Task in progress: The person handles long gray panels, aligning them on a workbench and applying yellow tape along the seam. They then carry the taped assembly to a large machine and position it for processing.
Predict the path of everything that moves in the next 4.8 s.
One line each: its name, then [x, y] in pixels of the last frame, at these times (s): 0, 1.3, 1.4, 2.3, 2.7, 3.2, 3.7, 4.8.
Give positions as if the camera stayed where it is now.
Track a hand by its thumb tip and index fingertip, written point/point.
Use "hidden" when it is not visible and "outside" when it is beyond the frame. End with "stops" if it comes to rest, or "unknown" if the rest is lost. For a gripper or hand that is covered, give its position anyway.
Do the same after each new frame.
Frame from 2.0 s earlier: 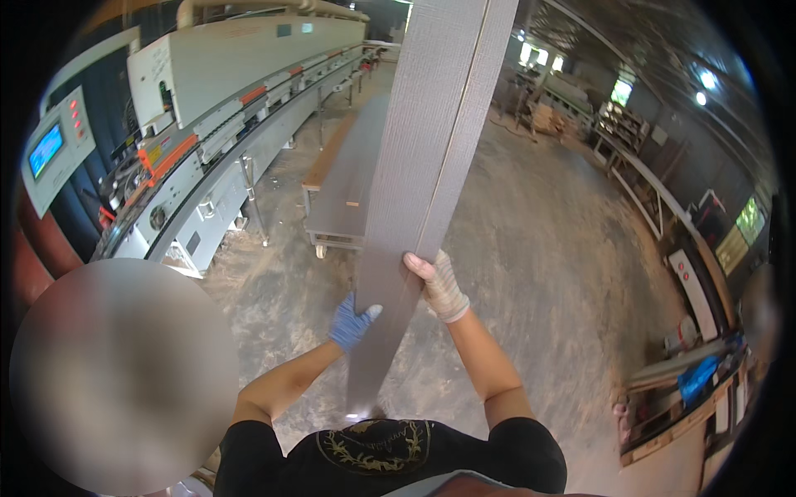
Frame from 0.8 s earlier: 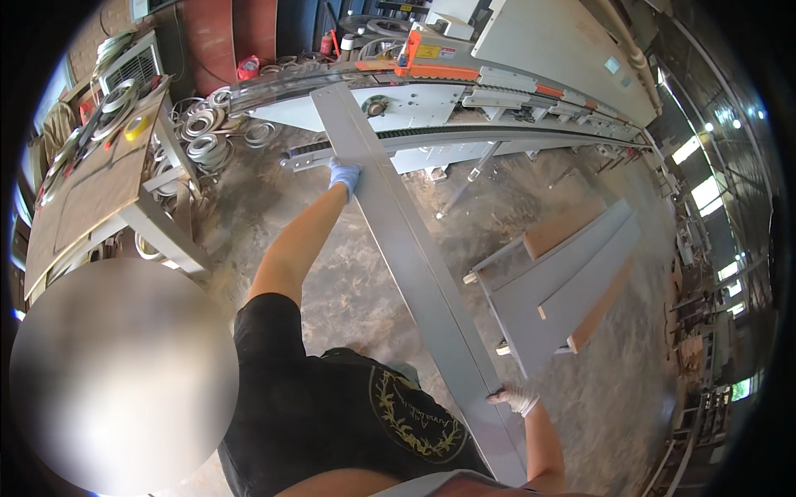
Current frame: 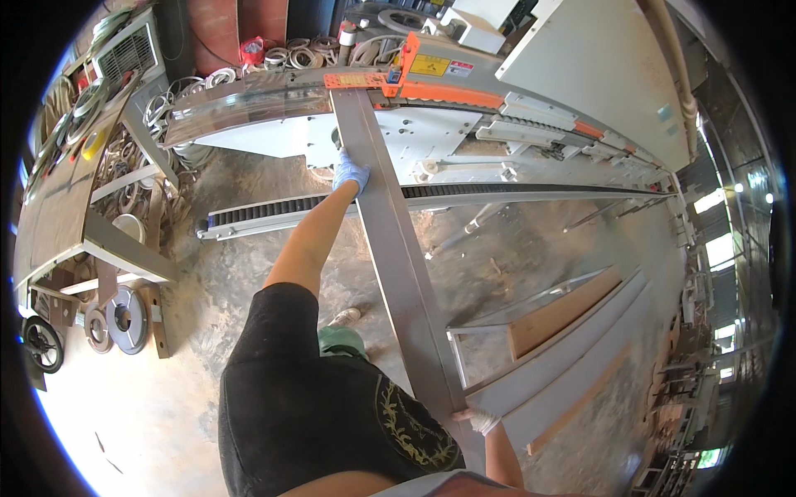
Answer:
pair of long gray panels with white label: [408, 298] [415, 233] [415, 231] [407, 235] [405, 236] [407, 234] [411, 234] [429, 225]
left hand: [373, 167]/[348, 150] [377, 150]/[357, 141] [378, 150]/[357, 140] [380, 149]/[358, 139] [382, 149]/[359, 139] [386, 149]/[362, 139] [392, 149]/[368, 139] [406, 149]/[387, 135]
right hand: [454, 416]/[448, 407] [447, 388]/[441, 390] [448, 387]/[441, 389] [435, 408]/[432, 406] [436, 409]/[432, 410] [441, 407]/[438, 409] [446, 406]/[443, 408] [459, 387]/[458, 389]

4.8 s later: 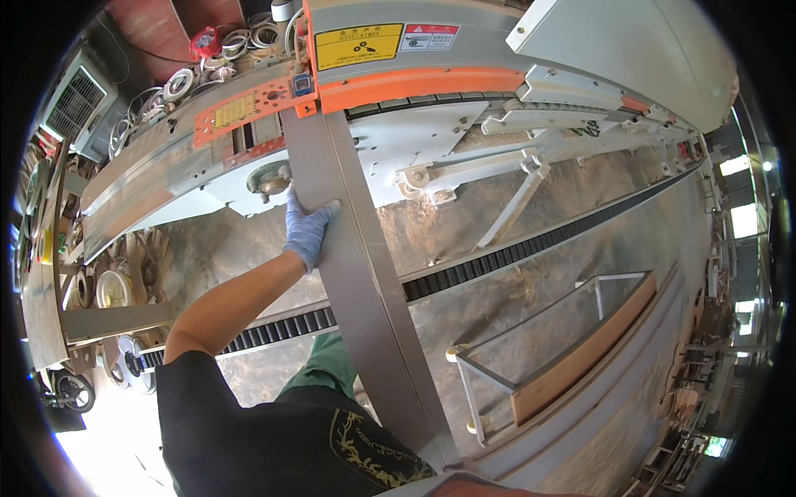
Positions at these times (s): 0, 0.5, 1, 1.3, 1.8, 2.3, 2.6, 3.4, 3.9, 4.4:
pair of long gray panels with white label: [383, 342] [448, 337] [533, 423] [601, 461] stops
narrow gray strip: [612, 388] [612, 388] [612, 388] [612, 388] [590, 437] [523, 455] [451, 494] outside [340, 439] [348, 387]
left hand: [338, 205]/[308, 179] [400, 182]/[365, 159] [430, 145]/[403, 131] [443, 203]/[426, 165] [380, 405]/[392, 381] [355, 448]/[355, 430] [227, 434]/[231, 422] [111, 295]/[125, 292] [248, 234]/[251, 231] [292, 162]/[283, 171]
right hand: [441, 473]/[442, 470] [483, 449]/[482, 443] [527, 435]/[548, 429] outside [482, 469]/[500, 474] [354, 458]/[372, 446] [420, 456]/[421, 444] outside outside [448, 495]/[450, 483]

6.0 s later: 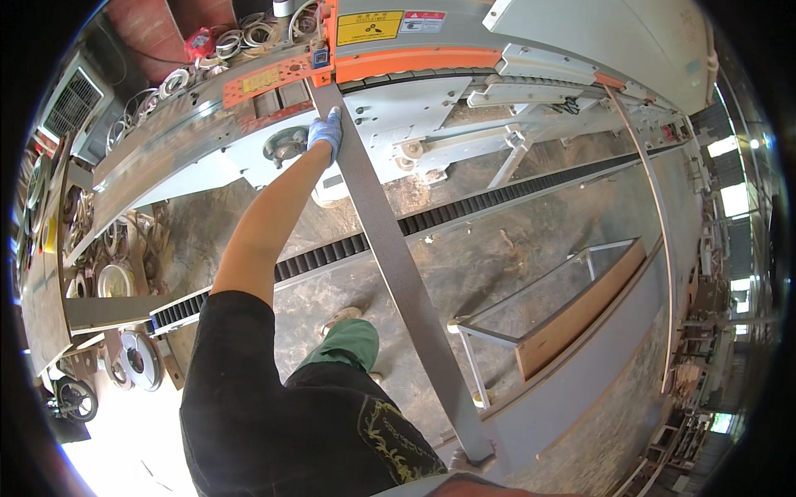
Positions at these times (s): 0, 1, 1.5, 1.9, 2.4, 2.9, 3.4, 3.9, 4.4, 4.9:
narrow gray strip: [404, 286] [622, 267] stops
wide gray panel: [597, 360] [597, 360] [536, 369] [563, 361] [542, 358] [543, 362] [544, 390] [554, 369] [583, 353] [584, 284]
left hand: [336, 107]/[322, 121] [410, 215]/[421, 180] [381, 327]/[393, 301] [342, 412]/[345, 388] [318, 442]/[315, 420] [302, 458]/[298, 437] [416, 468]/[428, 451] [480, 453]/[481, 434] [517, 438]/[524, 424] [566, 444]/[571, 429]
right hand: [497, 457]/[496, 445] [483, 407]/[482, 398] [451, 484]/[452, 487] [461, 479]/[459, 476] [412, 463]/[409, 459] [413, 471]/[414, 469] outside outside outside [536, 494]/[533, 493]

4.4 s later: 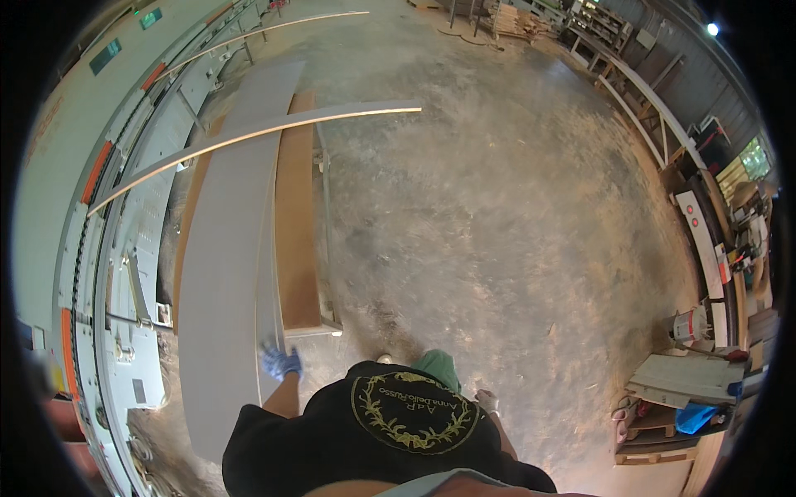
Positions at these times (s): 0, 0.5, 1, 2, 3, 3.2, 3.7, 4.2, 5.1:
pair of long gray panels with white label: [255, 32] [255, 32] [255, 32] [255, 32] [255, 32] [255, 32] [255, 32] outside [305, 0]
wide gray panel: [226, 242] [227, 196] stops
left hand: [295, 347]/[267, 339] [400, 245]/[379, 234] [406, 159]/[390, 152] [412, 86]/[402, 89] [386, 54]/[381, 59] [380, 57]/[375, 63] [347, 27]/[343, 31] [363, 32]/[361, 38] [347, 21]/[344, 26]
right hand: [478, 389]/[477, 388] [518, 282]/[516, 284] [496, 180]/[495, 183] [459, 71]/[458, 74] [420, 27]/[420, 32] [397, 12]/[396, 18] outside/[366, 4] outside/[357, 2] [358, 3]/[356, 7]

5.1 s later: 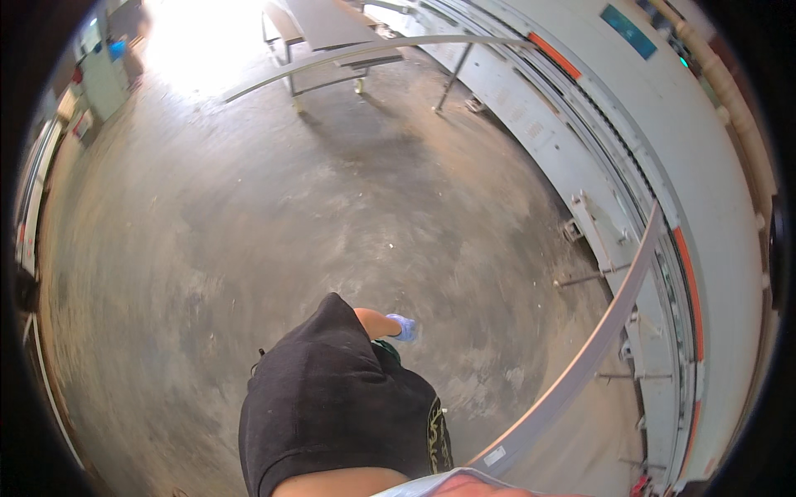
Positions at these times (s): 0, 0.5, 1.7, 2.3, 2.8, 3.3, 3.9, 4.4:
pair of long gray panels with white label: [603, 342] [605, 370] [575, 413] [581, 444] [581, 465] [593, 470] [602, 468] [601, 455]
left hand: [415, 340]/[413, 327] [392, 393]/[389, 382] [454, 365]/[453, 359] [451, 378]/[447, 370] [510, 463]/[521, 449] [558, 486]/outside outside [547, 490]/outside
right hand: [469, 471]/[469, 463] [493, 480]/[489, 471] outside/[486, 496] outside outside outside outside outside

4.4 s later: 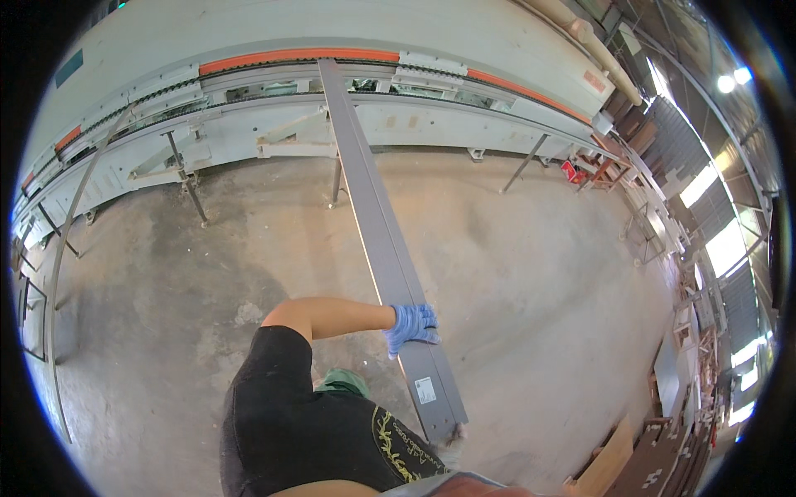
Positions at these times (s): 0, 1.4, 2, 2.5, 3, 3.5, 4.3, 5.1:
pair of long gray panels with white label: [379, 230] [429, 221] [462, 213] [479, 209] [483, 207] [501, 209] [518, 207] [539, 205]
left hand: [391, 355]/[441, 339] [436, 270]/[429, 270] [472, 246]/[479, 252] [495, 243]/[503, 250] [504, 238]/[512, 246] [516, 235]/[521, 245] [526, 213]/[530, 221] [545, 211]/[547, 217]
right hand: [462, 426]/[453, 417] [490, 342]/[491, 342] [513, 330]/[515, 332] [534, 323]/[535, 328] [537, 310]/[538, 315] [546, 295]/[547, 299] [563, 277]/[561, 279] [572, 265]/[572, 269]

